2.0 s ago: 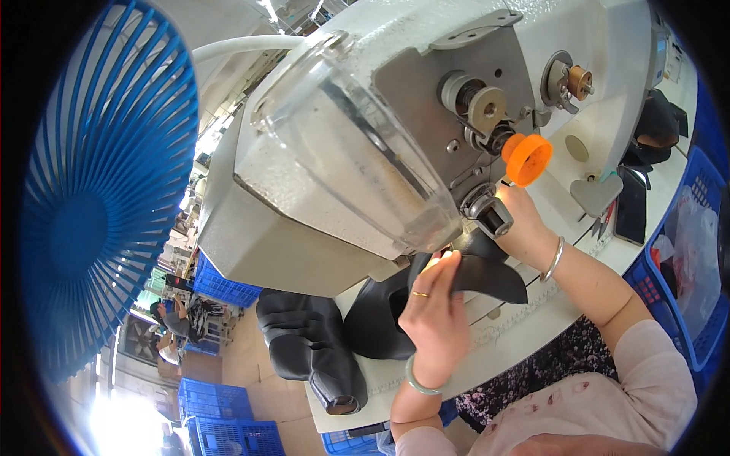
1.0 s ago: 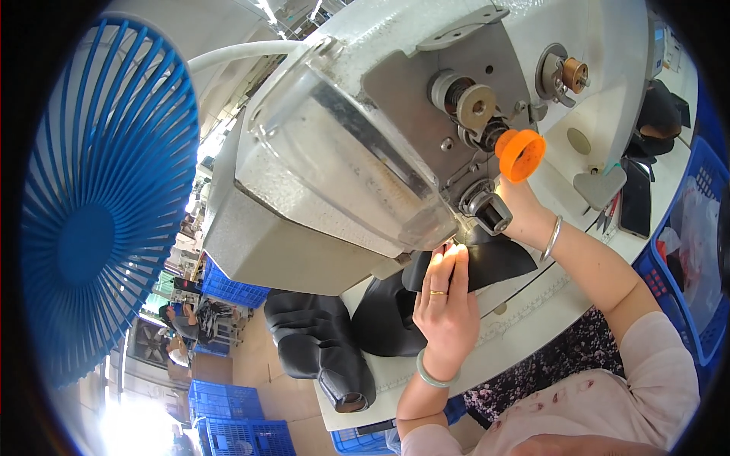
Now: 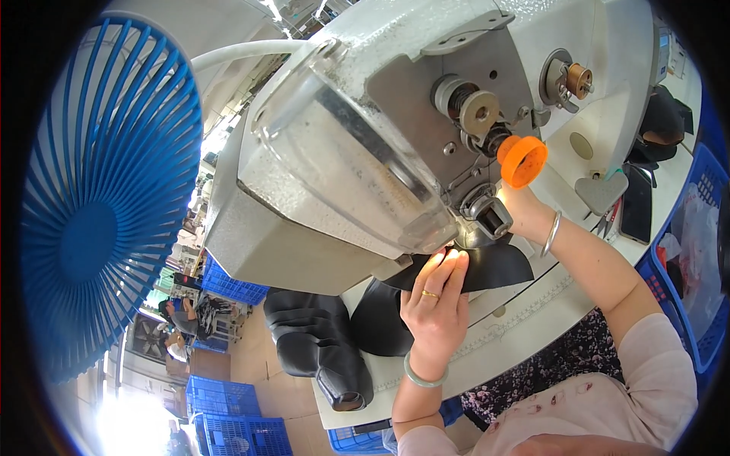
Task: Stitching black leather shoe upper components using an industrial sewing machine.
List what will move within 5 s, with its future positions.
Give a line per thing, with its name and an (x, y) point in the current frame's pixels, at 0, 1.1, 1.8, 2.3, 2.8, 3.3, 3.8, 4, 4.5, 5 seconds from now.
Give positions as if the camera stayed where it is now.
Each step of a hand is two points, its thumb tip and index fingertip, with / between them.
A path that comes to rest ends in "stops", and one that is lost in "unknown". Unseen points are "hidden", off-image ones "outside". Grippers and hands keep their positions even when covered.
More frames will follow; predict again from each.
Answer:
stitched black leather shoe upper: (486, 261) (480, 258) (483, 255) (483, 261) (483, 255) (482, 256) (477, 259) stops
left hand: (450, 291)/(464, 258) (437, 278)/(452, 252) (452, 278)/(454, 255) (448, 280)/(459, 253) (458, 287)/(467, 261) (454, 283)/(466, 262) (445, 279)/(460, 259) (442, 275)/(455, 255) (446, 269)/(454, 255) (445, 270)/(452, 256)
right hand: (474, 198)/(478, 196) (475, 193)/(487, 191) (496, 242)/(517, 244) (494, 238)/(514, 252) (495, 249)/(508, 263) (492, 250)/(506, 267) (485, 249)/(501, 271) (479, 245)/(499, 268) (478, 245)/(499, 249) (475, 238)/(497, 232)

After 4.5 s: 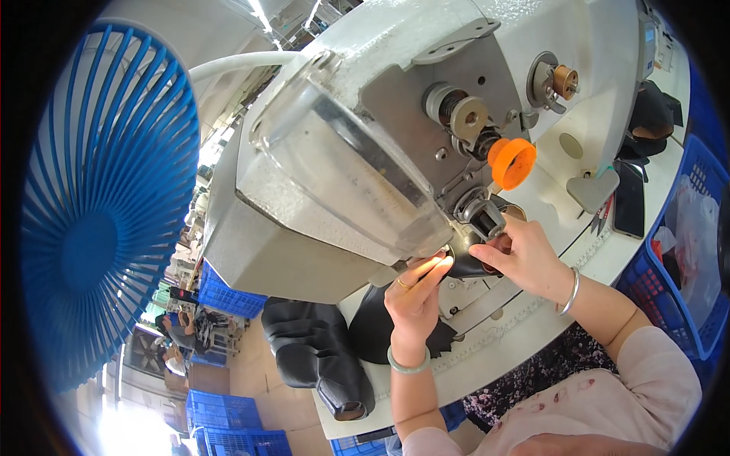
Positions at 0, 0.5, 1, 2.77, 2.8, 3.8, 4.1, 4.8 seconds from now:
stitched black leather shoe upper: (468, 255) (466, 260) (472, 253) (484, 248) (485, 247) (468, 246) (468, 245) (466, 227)
left hand: (441, 272)/(448, 258) (440, 273)/(446, 260) (440, 269)/(448, 255) (440, 274)/(450, 259) (439, 274)/(450, 260) (435, 271)/(448, 257) (436, 270)/(448, 256) (431, 261)/(438, 255)
right hand: (472, 248)/(493, 251) (469, 240)/(491, 234) (471, 229)/(488, 213) (467, 220)/(465, 200) (470, 222)/(468, 199) (491, 240)/(470, 238) (489, 236)/(469, 235) (475, 228)/(471, 222)

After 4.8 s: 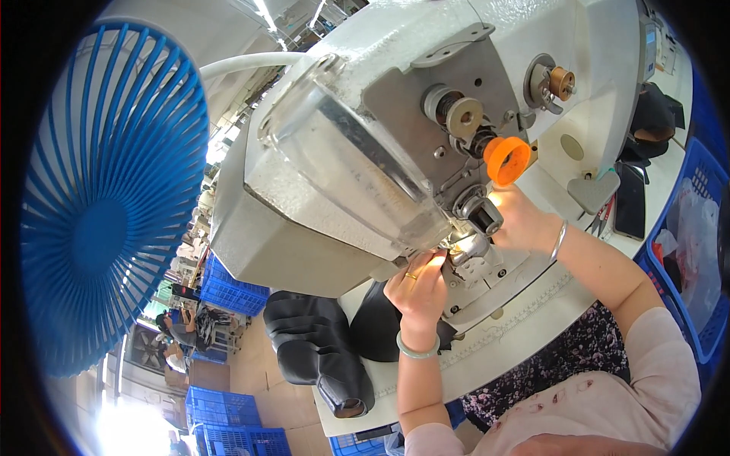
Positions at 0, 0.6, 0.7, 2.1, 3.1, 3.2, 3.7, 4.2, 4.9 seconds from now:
stitched black leather shoe upper: (468, 228) (493, 226) (503, 227) (461, 350) (326, 345) (327, 342) (343, 327) (322, 351) (322, 351)
curved black leather vamp piece: (372, 325) (372, 325) (372, 325) (372, 325) (372, 325) (372, 325) (372, 325) (385, 317) (403, 303)
black leather quarter piece with tan lining: (652, 113) (652, 113) (652, 113) (652, 113) (652, 113) (652, 113) (654, 114) (666, 185) (539, 292)
left hand: (433, 262)/(440, 256) (429, 268)/(439, 262) (438, 280)/(442, 270) (458, 362)/(436, 354) (333, 360)/(301, 345) (328, 357)/(299, 343) (355, 347)/(329, 328) (402, 298)/(375, 264) (410, 287)/(384, 265)
right hand: (476, 229)/(472, 223) (484, 248)/(481, 202) (492, 258)/(498, 207) (519, 361)/(500, 346) (547, 308)/(540, 304) (595, 245)/(593, 239) (669, 131)/(673, 123) (674, 164)/(661, 143) (549, 256)/(530, 241)

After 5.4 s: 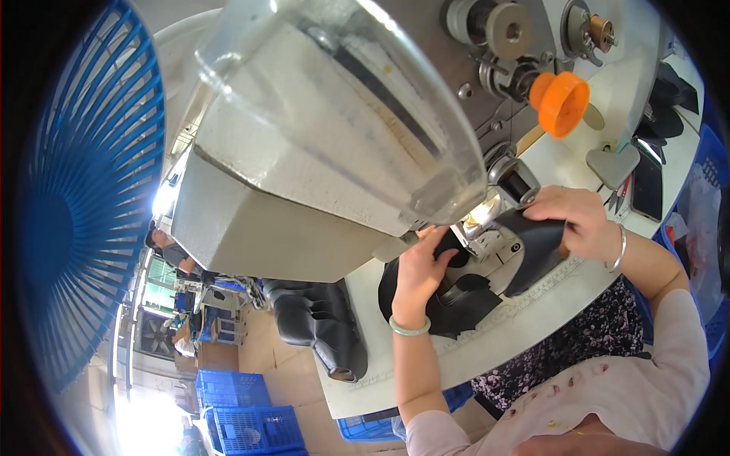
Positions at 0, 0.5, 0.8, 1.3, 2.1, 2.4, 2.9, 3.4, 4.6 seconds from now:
curved black leather vamp piece: (439, 264) (460, 276) (466, 274) (469, 271) (473, 270) (477, 270) (477, 284) (476, 300) (475, 290)
black leather quarter piece with tan lining: (534, 247) (507, 231) (505, 233) (505, 230) (506, 229) (507, 226) (525, 205) (511, 220) (499, 236)
left hand: (454, 251)/(443, 223) (474, 285)/(466, 243) (478, 273)/(468, 236) (478, 270)/(469, 235) (478, 265)/(469, 234) (467, 264)/(467, 232) (452, 264)/(469, 230) (450, 261)/(467, 231) (451, 257)/(464, 227)
right hand: (549, 221)/(529, 217) (513, 236)/(502, 229) (517, 231)/(503, 227) (515, 225)/(500, 224) (512, 222)/(501, 224) (529, 235)/(514, 229) (498, 256)/(515, 228) (496, 239)/(514, 279) (485, 212)/(515, 243)

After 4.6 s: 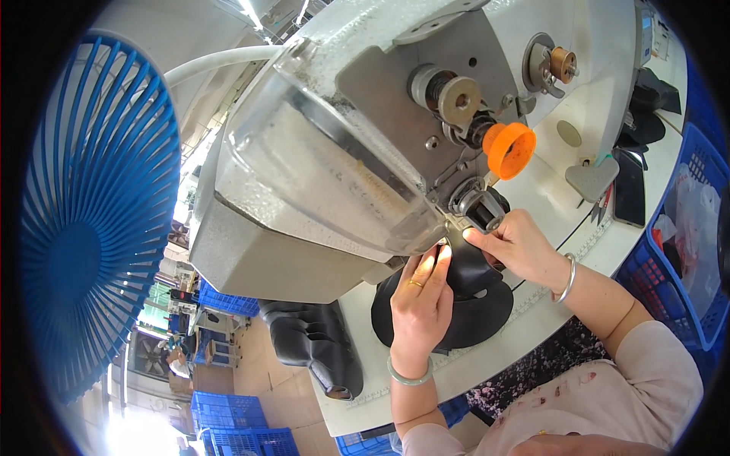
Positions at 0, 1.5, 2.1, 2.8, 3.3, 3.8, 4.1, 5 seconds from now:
curved black leather vamp piece: (461, 308) (475, 314) (471, 305) (492, 321) (493, 319) (495, 308) (488, 291) (506, 295)
black leather quarter piece with tan lining: (477, 258) (476, 252) (479, 244) (491, 248) (491, 256) (496, 253) (491, 253) (489, 249)
left hand: (435, 279)/(447, 250) (451, 275)/(444, 249) (464, 298)/(460, 282) (454, 308)/(460, 282) (477, 320)/(468, 299) (487, 314)/(484, 307) (414, 296)/(415, 275) (445, 291)/(451, 257)
right hand: (465, 235)/(496, 262) (463, 229)/(471, 202) (497, 208)/(495, 209) (480, 248)/(487, 227) (484, 239)/(486, 228) (484, 233)/(485, 228) stops

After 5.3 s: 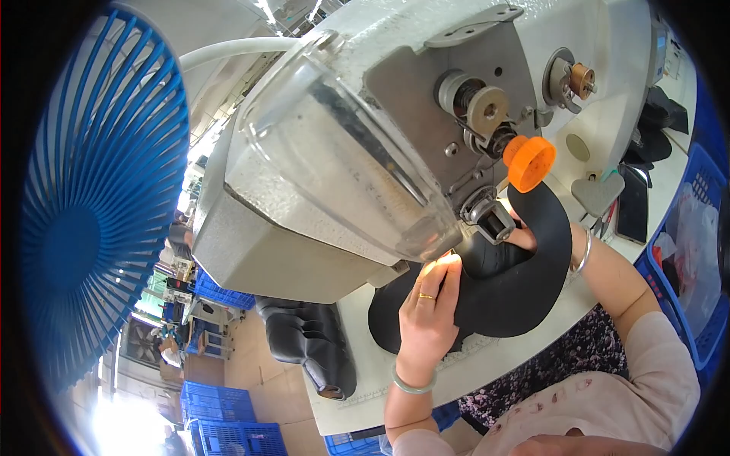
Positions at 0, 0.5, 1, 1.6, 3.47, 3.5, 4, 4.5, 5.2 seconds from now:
curved black leather vamp piece: (510, 300) (509, 293) (508, 289) (506, 293) (502, 298) (502, 299) (487, 303) (471, 307) (495, 291)
black leather quarter piece with tan lining: (495, 253) (494, 250) (500, 243) (508, 233) (514, 237) (514, 238) (511, 250) (500, 257) (506, 232)
left hand: (445, 298)/(458, 261) (439, 297)/(453, 259) (438, 299)/(454, 262) (459, 302)/(462, 268) (461, 296)/(458, 262) (460, 296)/(458, 262) (447, 296)/(449, 258) (443, 300)/(454, 260) (483, 303)/(466, 252)
right hand: (485, 235)/(494, 233) (481, 224)/(493, 223) (480, 218)/(484, 218) (476, 214)/(483, 212) (477, 209)/(481, 205) (477, 208)/(481, 205) (481, 206)/(493, 208) (489, 218)/(505, 220) (484, 221)/(499, 222)

